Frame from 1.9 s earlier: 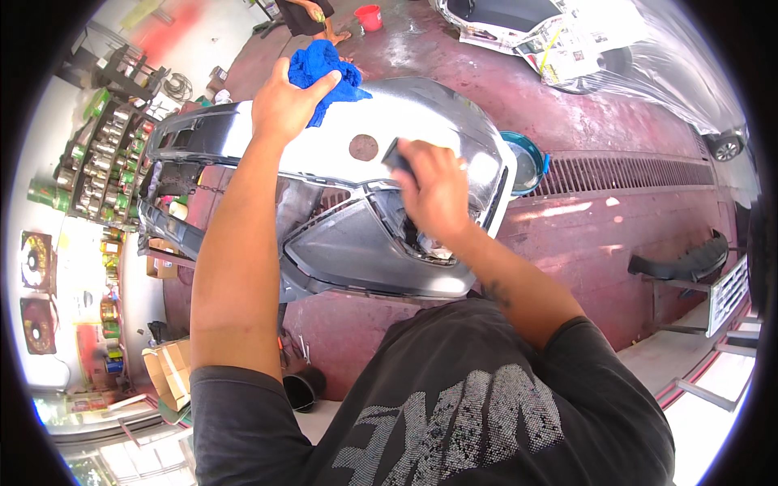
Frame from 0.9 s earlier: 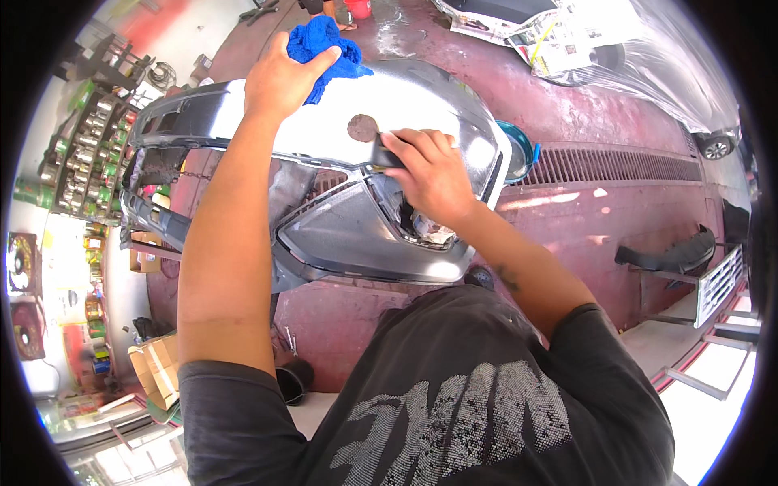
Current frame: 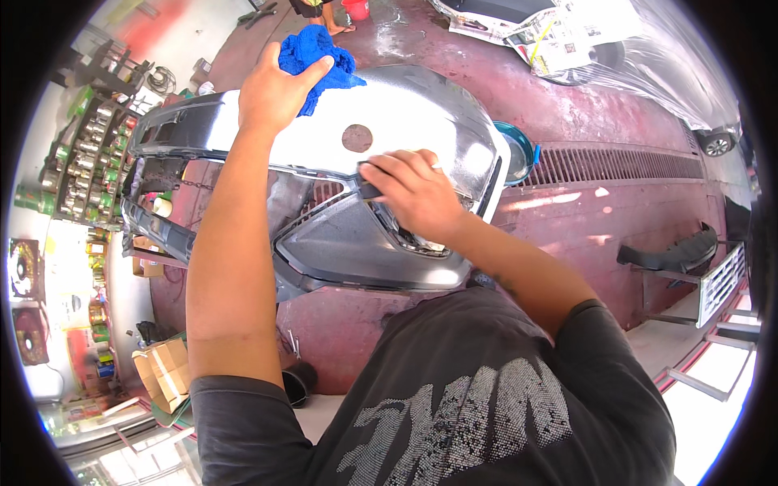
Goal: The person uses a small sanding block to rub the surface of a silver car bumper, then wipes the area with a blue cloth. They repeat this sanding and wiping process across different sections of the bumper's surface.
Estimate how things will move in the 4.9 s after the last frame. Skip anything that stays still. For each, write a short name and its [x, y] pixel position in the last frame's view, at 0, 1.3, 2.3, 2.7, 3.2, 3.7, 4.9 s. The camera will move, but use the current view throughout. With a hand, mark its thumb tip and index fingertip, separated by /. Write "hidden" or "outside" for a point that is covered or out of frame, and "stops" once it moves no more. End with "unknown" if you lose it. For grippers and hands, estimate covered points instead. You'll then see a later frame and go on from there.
blue cloth: [316, 62] [312, 64] [296, 72] stops
black sanding block: [371, 180] [390, 171] [446, 178] [449, 155] [431, 135] [421, 136] [463, 157]
left hand: [331, 63]/[287, 60] [327, 63]/[285, 61] [308, 66]/[275, 66] stops
right hand: [387, 203]/[372, 167] [390, 191]/[394, 152] [445, 199]/[447, 158] [441, 174]/[442, 137] [429, 154]/[431, 116] [428, 155]/[430, 115] [450, 173]/[454, 135]

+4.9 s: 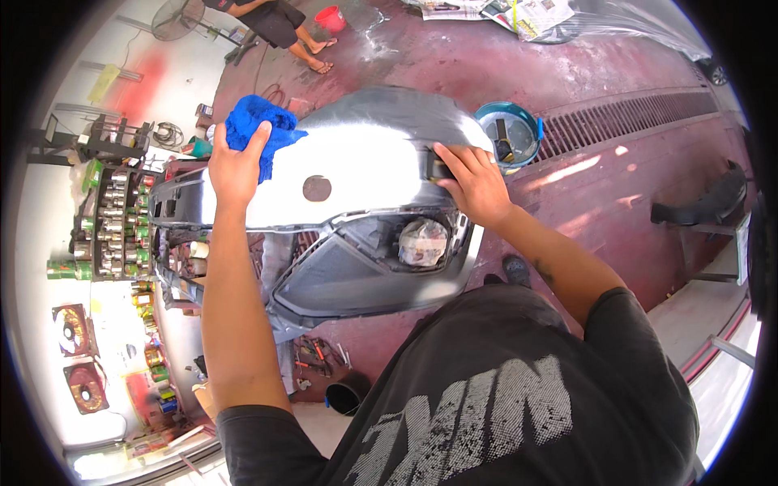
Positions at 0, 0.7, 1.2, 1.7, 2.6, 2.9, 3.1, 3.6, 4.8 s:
blue cloth: [261, 129] [260, 131] [265, 124] [264, 127] [230, 136] [242, 151] [285, 142] [396, 150] [199, 323]
black sanding block: [440, 165] [412, 177] [410, 195] [453, 205] [432, 225] [514, 213] [526, 208] [497, 125] [194, 189]
left hand: [266, 123]/[241, 129] [267, 124]/[240, 126] [271, 121]/[244, 128] [270, 124]/[246, 127] [237, 127]/[220, 134] [249, 154]/[215, 122] [302, 148]/[286, 125] [403, 171]/[405, 153] [182, 342]/[179, 316]
right hand: [431, 185]/[424, 146] [411, 200]/[402, 160] [406, 217]/[394, 179] [447, 224]/[447, 169] [413, 227]/[418, 194] [521, 182]/[508, 186] [539, 179]/[526, 181] [521, 102]/[510, 107] [211, 195]/[205, 180]

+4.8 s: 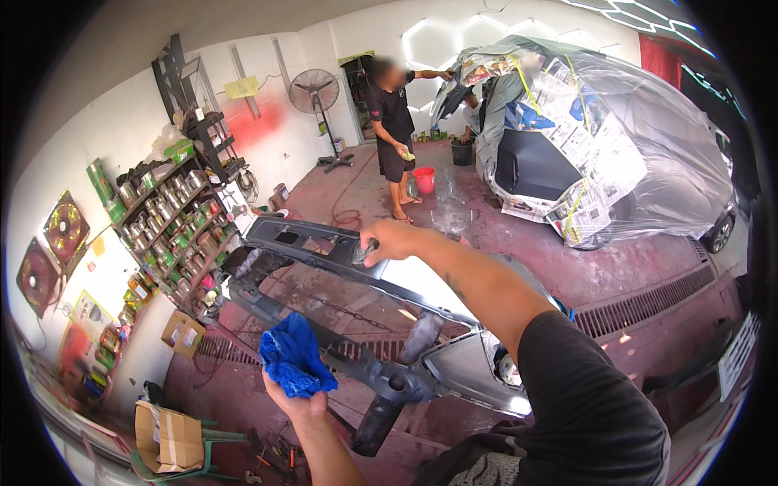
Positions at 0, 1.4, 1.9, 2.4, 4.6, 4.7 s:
blue cloth: [295, 356] [487, 281] [442, 247] [455, 247] [446, 251] [450, 252]
folded dark sandpaper with yellow backing: hidden [579, 326] [528, 303] [506, 300] [492, 307] [488, 315]
left hand: [261, 360]/[274, 336] [486, 294]/[488, 279] [453, 244]/[429, 228] [463, 244]/[442, 229] stops
right hand: [367, 265]/[366, 251] [581, 321]/[573, 329] [526, 306]/[516, 294] [519, 309]/[495, 302] [497, 319]/[485, 302] [481, 318]/[478, 315]

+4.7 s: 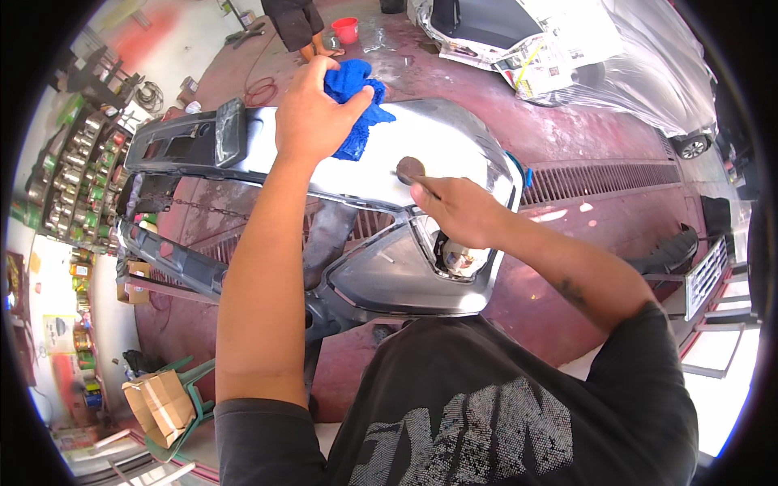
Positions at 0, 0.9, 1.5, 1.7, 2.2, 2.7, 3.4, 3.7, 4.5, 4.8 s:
folded dark sandpaper with yellow backing: [422, 188] [425, 186] [416, 188] [412, 181] [468, 169] [392, 226] [425, 191] [419, 187] [410, 193] [411, 193]
left hand: [368, 91]/[333, 73] [369, 89]/[337, 70] [363, 89]/[331, 74] [365, 89]/[335, 74] [363, 90]/[331, 75] [351, 92]/[321, 79] [361, 91]/[327, 77] [365, 92]/[332, 75] [371, 89]/[337, 69] [372, 89]/[338, 70]
right hand: [410, 196]/[408, 187] [417, 195]/[421, 186] [412, 203]/[409, 178] [410, 202]/[405, 175] [462, 190]/[451, 166] [389, 238]/[395, 179] [426, 213]/[418, 176] [417, 202]/[412, 177] [411, 218]/[410, 179] [409, 215]/[410, 178]

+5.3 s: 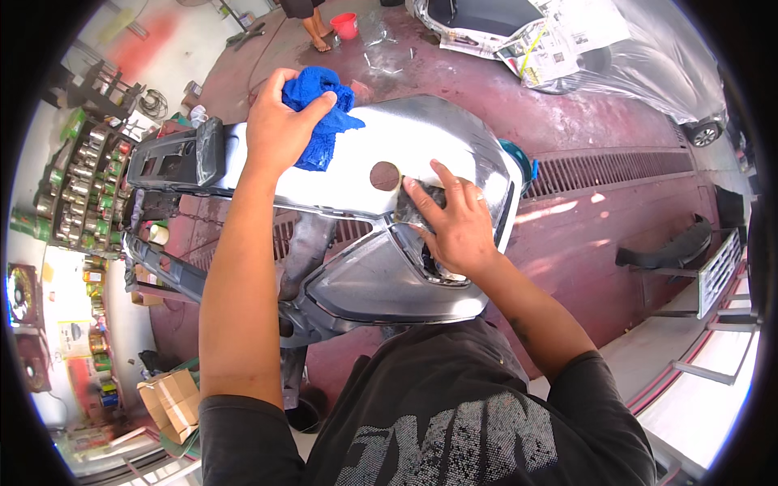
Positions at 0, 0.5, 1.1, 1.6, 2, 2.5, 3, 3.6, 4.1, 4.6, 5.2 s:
blue cloth: [319, 111] [311, 113] [314, 111] [325, 112] [331, 108] [338, 107] [335, 108] stops
folded dark sandpaper with yellow backing: [417, 204] [379, 206] [382, 250] [451, 195] [418, 197] [401, 188] [492, 196] [477, 188] [381, 200] [403, 206] [417, 200]
left hand: [326, 96]/[300, 85] [323, 96]/[297, 87] [325, 97]/[295, 86] [334, 102]/[313, 70] [342, 101]/[322, 74] [347, 100]/[325, 72] [347, 99]/[323, 71] [337, 101]/[314, 76] [335, 101]/[309, 77] [339, 100]/[315, 77] [341, 100]/[315, 75]
right hand: [414, 227]/[404, 181] [385, 232]/[372, 186] [358, 267]/[371, 186] [445, 204]/[448, 183] [396, 222]/[405, 187] [384, 215]/[390, 180] [485, 208]/[498, 201] [469, 208]/[465, 182] [380, 231]/[375, 190] [392, 229]/[386, 188] [406, 223]/[395, 187]

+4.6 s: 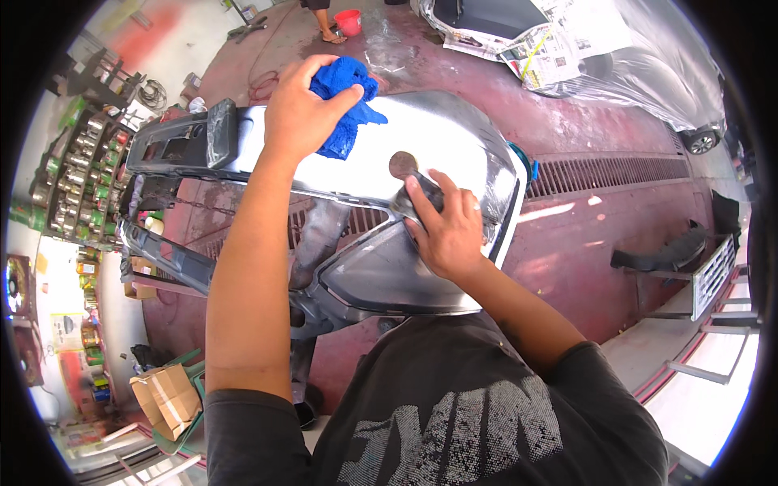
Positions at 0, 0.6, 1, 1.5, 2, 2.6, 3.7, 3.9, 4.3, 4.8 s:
folded dark sandpaper with yellow backing: [416, 198] [430, 192] [412, 189] [418, 200] [445, 195] [409, 198] [458, 232] [420, 238] [423, 232] [434, 200]
right hand: [403, 221]/[400, 179] [417, 215]/[410, 178] [408, 215]/[401, 177] [410, 221]/[401, 181] [456, 211]/[428, 182] [429, 215]/[398, 191] [442, 237]/[435, 182] [418, 243]/[414, 175] [427, 253]/[417, 191] [441, 226]/[419, 185]

